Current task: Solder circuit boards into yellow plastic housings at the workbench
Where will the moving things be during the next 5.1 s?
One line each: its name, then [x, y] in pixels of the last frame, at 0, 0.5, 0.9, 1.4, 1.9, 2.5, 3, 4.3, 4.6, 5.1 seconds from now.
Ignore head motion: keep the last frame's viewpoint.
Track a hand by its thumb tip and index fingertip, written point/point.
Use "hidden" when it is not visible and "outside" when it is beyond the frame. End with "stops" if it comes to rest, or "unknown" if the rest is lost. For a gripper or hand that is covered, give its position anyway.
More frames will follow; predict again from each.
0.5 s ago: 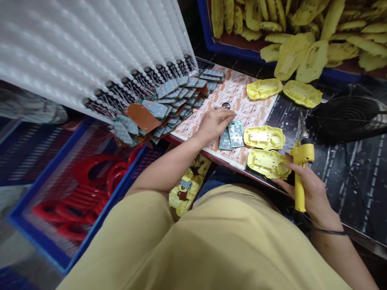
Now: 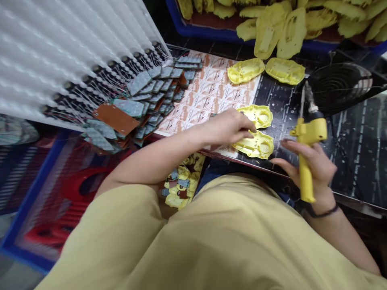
yellow soldering gun: [307, 149] [328, 192] [302, 185] [301, 185] [319, 181] [316, 180] [310, 175] [316, 141] [273, 115] [272, 114]
brown and green circuit board: [218, 126] [218, 126] [218, 126] [218, 126] [218, 126] [218, 126] [218, 126] [218, 126] [218, 128] [209, 132]
left hand: [248, 129]/[250, 130] [246, 141]/[246, 145] [246, 141]/[245, 146] [245, 142]/[246, 146] [246, 141]/[243, 146] [247, 139]/[248, 140] [247, 139]/[246, 142] [225, 113]/[231, 113] [217, 118]/[218, 116] [211, 121]/[217, 121]
right hand: [264, 158]/[276, 144] [306, 190]/[324, 181] [291, 186]/[294, 188] [291, 188]/[291, 189] [302, 178]/[316, 167] [298, 179]/[316, 169] [294, 175]/[304, 180] [293, 149]/[291, 139] [262, 127]/[261, 122] [255, 124]/[258, 117]

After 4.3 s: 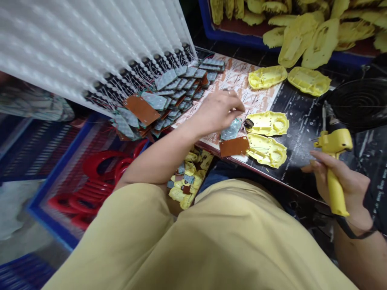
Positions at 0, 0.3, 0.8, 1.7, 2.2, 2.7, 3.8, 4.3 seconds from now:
yellow soldering gun: [334, 157] [290, 124] [289, 122] [293, 132] [355, 182] [311, 180] [326, 177] [322, 171]
yellow plastic housing: [268, 123] [264, 122] [264, 124] [267, 130] [273, 134] stops
brown and green circuit board: [232, 130] [230, 130] [221, 132] [228, 126] hidden hidden hidden hidden
left hand: [241, 116]/[246, 116] [231, 120]/[232, 117] [225, 121]/[231, 122] [241, 103]/[239, 106] [263, 129]/[266, 133] stops
right hand: [307, 162]/[306, 150] [276, 135]/[276, 129] [269, 131]/[273, 123] [272, 140]/[275, 130] [327, 182]/[368, 165] [293, 178]/[301, 180] [305, 174]/[317, 173] [303, 169]/[315, 175]

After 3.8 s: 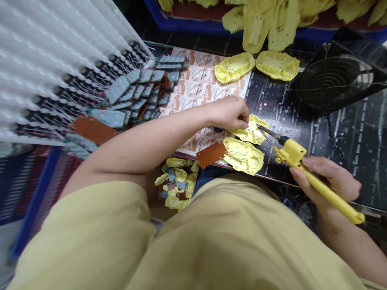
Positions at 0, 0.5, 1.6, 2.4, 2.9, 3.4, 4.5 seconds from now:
yellow soldering gun: [304, 168] [301, 162] [318, 156] [319, 157] [331, 163] [289, 154] [294, 152]
yellow plastic housing: [235, 68] [235, 68] [235, 68] [235, 68] [211, 110] [242, 116] [247, 113]
yellow plastic housing: [277, 65] [277, 65] [277, 65] [277, 65] [257, 113] [264, 152] [258, 149]
left hand: [241, 127]/[244, 128] [241, 125]/[244, 126] [245, 146]/[260, 122] [234, 131]/[244, 100] [248, 129]/[252, 112] [216, 132]/[230, 128] [92, 115]/[87, 108]
right hand: [286, 167]/[296, 166] [283, 163]/[294, 168] [303, 152]/[322, 143] [305, 155]/[318, 149] [301, 168]/[315, 150] [268, 162]/[270, 153] [271, 159]/[279, 135]

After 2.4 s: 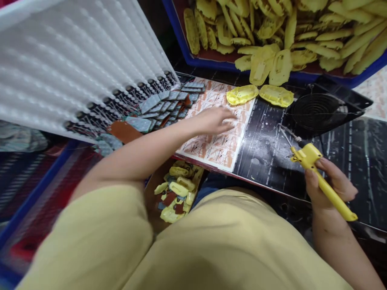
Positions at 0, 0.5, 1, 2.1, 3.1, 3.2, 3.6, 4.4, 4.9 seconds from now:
yellow soldering gun: [314, 169] [323, 173] [288, 165] [292, 164] [289, 161] [290, 161] [270, 156] [299, 157] [315, 181]
yellow plastic housing: [242, 95] [221, 125] [247, 132] [252, 129] stops
yellow plastic housing: [276, 96] [260, 130] [266, 163] [260, 160] [260, 162] [260, 161] [248, 166] [258, 160] [264, 161]
brown and green circuit board: [125, 131] [125, 131] [125, 131] [125, 131] [91, 113] [77, 115] [234, 156] [216, 165] hidden
left hand: [240, 143]/[249, 119] [252, 143]/[256, 129] [224, 143]/[236, 141] [127, 121]/[123, 116] [58, 108]/[66, 107] [55, 111]/[69, 110] [216, 151]/[209, 149] [249, 151]/[245, 151] [254, 155]/[254, 156]
right hand: [302, 167]/[313, 162] [299, 178]/[309, 161] [269, 173]/[272, 164] [272, 171]/[279, 148] [269, 165]/[273, 152] [269, 164]/[273, 151] [244, 171]/[253, 156] [265, 177]/[277, 156] [285, 182]/[288, 174]

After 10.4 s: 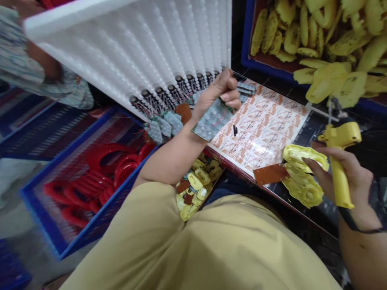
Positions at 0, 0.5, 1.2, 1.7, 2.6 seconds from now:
yellow soldering gun: [339, 153] [336, 168] [381, 149] [362, 183] outside
yellow plastic housing: [305, 156] [310, 158] [318, 162] [318, 166] [304, 174]
brown and green circuit board: [213, 119] [285, 164] [270, 155] [268, 161] hidden
left hand: [226, 75]/[238, 80] [306, 123]/[314, 127] [319, 152]/[311, 147] [298, 156]/[301, 162] [296, 166]/[294, 170]
right hand: [304, 160]/[313, 152] [295, 168]/[307, 168] [325, 155]/[339, 145] [329, 180]/[331, 175] [373, 225]/outside

